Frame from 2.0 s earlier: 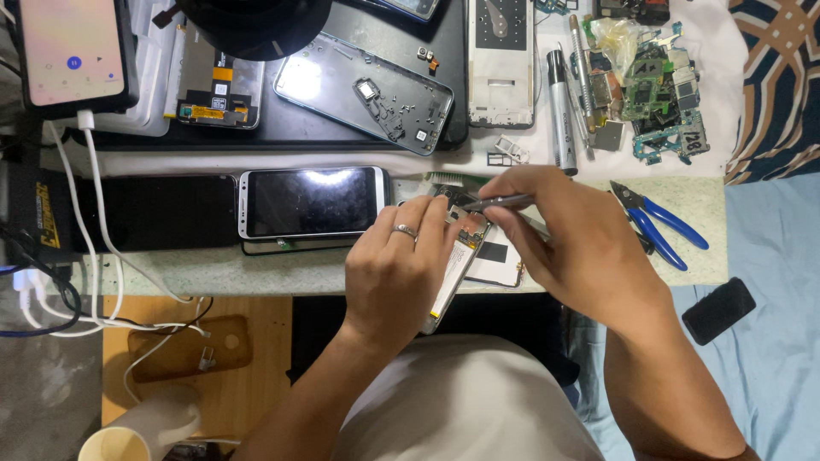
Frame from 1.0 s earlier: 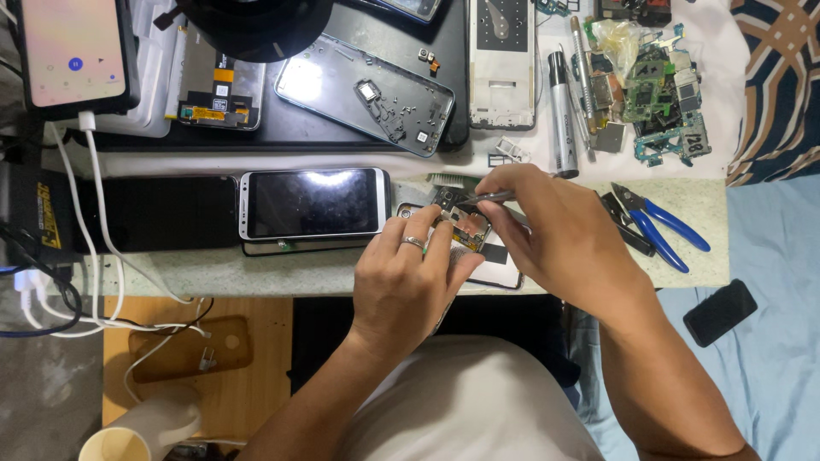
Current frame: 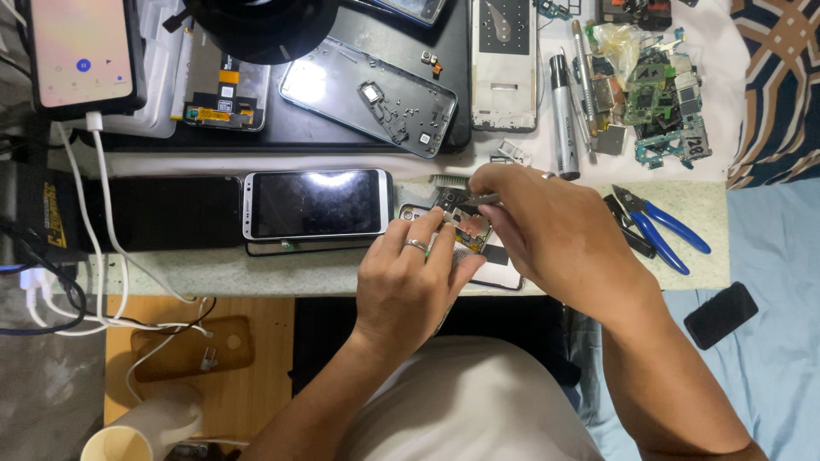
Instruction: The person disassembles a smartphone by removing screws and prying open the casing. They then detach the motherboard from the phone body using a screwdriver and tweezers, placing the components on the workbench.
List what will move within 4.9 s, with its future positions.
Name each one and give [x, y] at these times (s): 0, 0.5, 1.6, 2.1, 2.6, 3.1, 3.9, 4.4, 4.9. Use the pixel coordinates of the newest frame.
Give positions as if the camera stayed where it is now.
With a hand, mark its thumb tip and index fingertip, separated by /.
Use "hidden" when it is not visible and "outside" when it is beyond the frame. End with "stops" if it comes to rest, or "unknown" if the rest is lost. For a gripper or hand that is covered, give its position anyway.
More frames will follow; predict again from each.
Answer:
silver screwdriver with red cap: [484, 200] [501, 216] [478, 183] [484, 185] [480, 183] [475, 190] [498, 194] [489, 181] hidden
left hand: [478, 261]/[447, 226] [456, 230]/[443, 220] [456, 247]/[446, 247] [430, 152]/[419, 146] [473, 276]/[459, 230] [472, 277]/[457, 229] [451, 231]/[440, 209] [452, 249]/[450, 243] [453, 250]/[448, 241]
right hand: [484, 211]/[484, 186] [492, 231]/[506, 196] [466, 192]/[487, 165] [472, 199]/[488, 173] [472, 190]/[480, 163] [472, 198]/[470, 174] [485, 209]/[497, 174] [478, 192]/[489, 164] [449, 192]/[463, 174]

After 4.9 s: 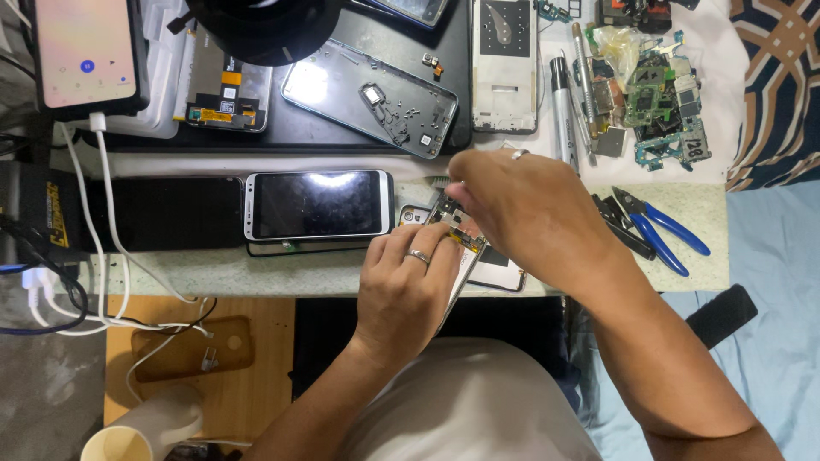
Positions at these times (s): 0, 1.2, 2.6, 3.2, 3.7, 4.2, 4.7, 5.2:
silver screwdriver with red cap: hidden hidden [453, 184] [458, 184] [468, 187] [501, 194] [479, 194] [466, 192]
left hand: [455, 252]/[449, 242] [452, 255]/[453, 243] [472, 289]/[447, 240] [471, 290]/[447, 245] [458, 260]/[444, 228] [415, 205]/[413, 217] [403, 100]/[389, 95] [473, 284]/[441, 243]
right hand: [450, 193]/[465, 175] [452, 183]/[462, 171] [457, 192]/[448, 163] [458, 193]/[458, 167] [464, 197]/[469, 172] [491, 204]/[509, 175] [469, 204]/[477, 183] [438, 201]/[455, 182]

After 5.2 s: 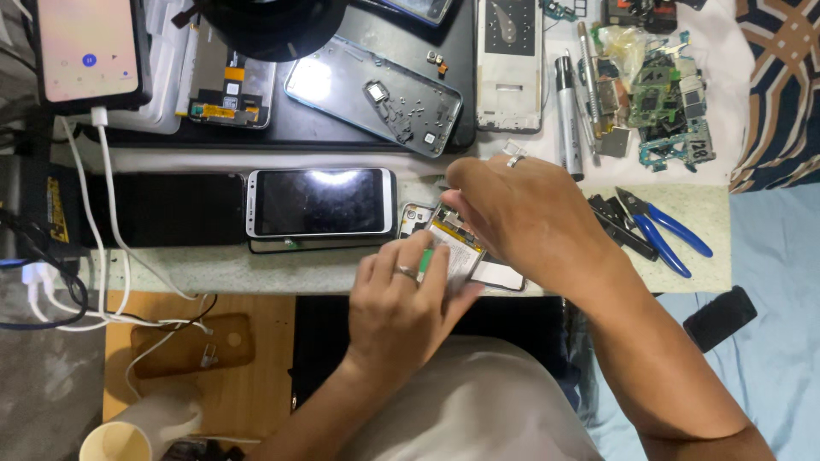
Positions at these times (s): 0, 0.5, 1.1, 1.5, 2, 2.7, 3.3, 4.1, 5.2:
silver screwdriver with red cap: [469, 192] [455, 190] [464, 183] [465, 184] [463, 191] [531, 202] [559, 206] [541, 204] [519, 224]
left hand: [474, 284]/[442, 243] [469, 295]/[440, 251] [466, 294]/[441, 254] [467, 296]/[440, 252] [469, 294]/[440, 253] [424, 186]/[421, 202] [464, 267]/[447, 238] [467, 296]/[450, 247] [468, 299]/[451, 250]
right hand: [440, 201]/[458, 182] [464, 204]/[458, 172] [452, 194]/[464, 168] [456, 200]/[470, 168] [456, 204]/[458, 169] [516, 209]/[552, 179] [539, 211]/[566, 183] [522, 208]/[540, 183] [503, 231]/[514, 225]

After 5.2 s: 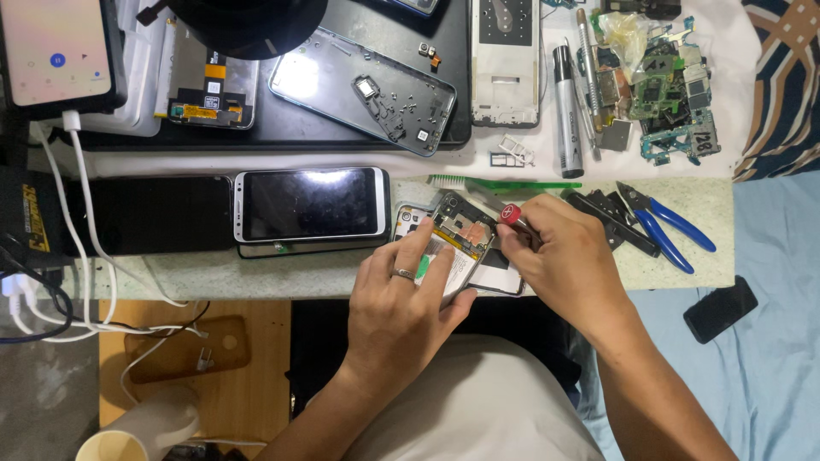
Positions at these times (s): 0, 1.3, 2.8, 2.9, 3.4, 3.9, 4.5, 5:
silver screwdriver with red cap: [516, 220] [518, 181] [500, 212] [495, 211] [502, 213] [547, 241] [550, 247] [556, 258]
black plastic motherboard cover: [465, 209] [463, 147] [407, 98] stops
right hand: [500, 228]/[511, 221] [495, 191]/[506, 187] [480, 218]/[514, 175] [475, 219]/[505, 177] [486, 222]/[517, 187] [530, 243]/[567, 210] [535, 250]/[571, 219] [552, 260]/[570, 251]

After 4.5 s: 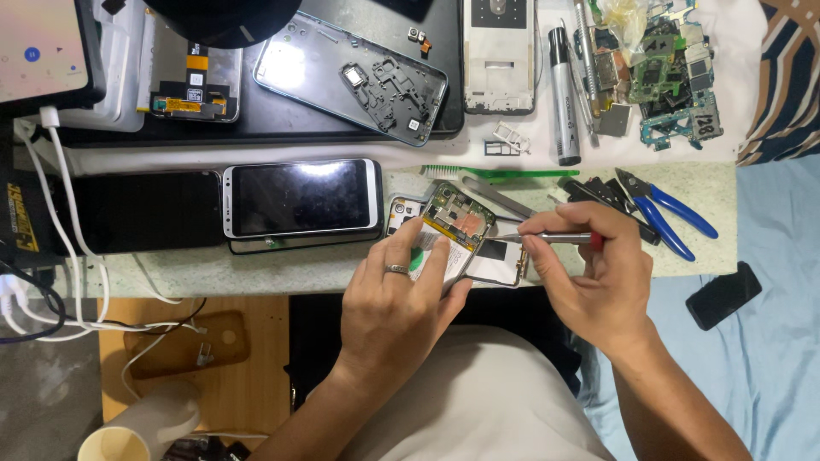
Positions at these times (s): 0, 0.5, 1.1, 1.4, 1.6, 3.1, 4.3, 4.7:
silver screwdriver with red cap: [548, 238] [555, 249] [527, 279] [524, 279] [530, 278] [524, 282] stops
left hand: [461, 285]/[438, 241] [462, 285]/[439, 242] [466, 285]/[441, 242] [464, 286]/[441, 241] [463, 286]/[442, 242] [466, 263]/[450, 243] [478, 252]/[471, 242] [478, 256]/[473, 252]
right hand: [533, 241]/[569, 208] [551, 250]/[570, 242] [527, 285]/[534, 270] [523, 285]/[531, 270] [530, 284]/[538, 270] [527, 290]/[535, 290] [523, 288]/[534, 281] [519, 287]/[526, 275]

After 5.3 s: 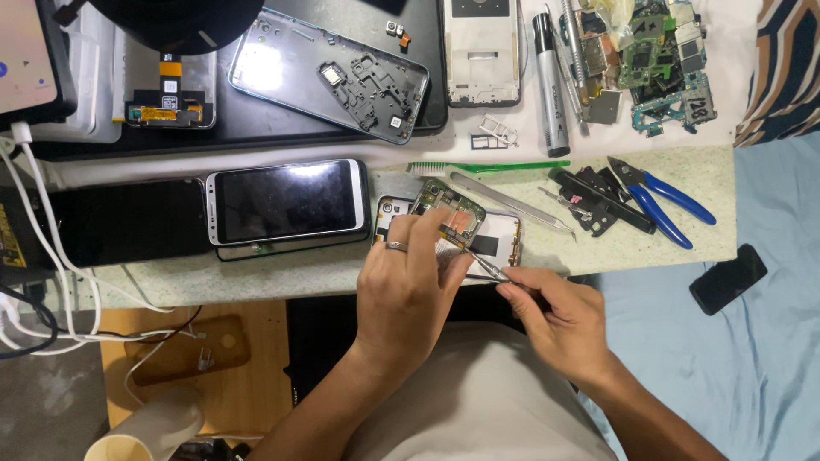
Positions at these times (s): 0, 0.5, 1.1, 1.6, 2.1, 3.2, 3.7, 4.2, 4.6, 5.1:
silver screwdriver with red cap: [502, 278] [527, 256] [493, 249] [485, 241] [482, 250] [483, 237] [470, 252] [470, 256] [484, 235] [466, 254]
left hand: [467, 258]/[451, 222] [447, 263]/[436, 260] [446, 273]/[435, 260] stops
right hand: [507, 288]/[508, 273] [523, 270]/[528, 242] [483, 256]/[475, 236] [471, 253]/[468, 248] [474, 255]/[474, 234] [468, 244]/[477, 234] [470, 256]/[462, 227] [462, 263]/[460, 233] [461, 246]/[463, 229] [461, 258]/[457, 229]

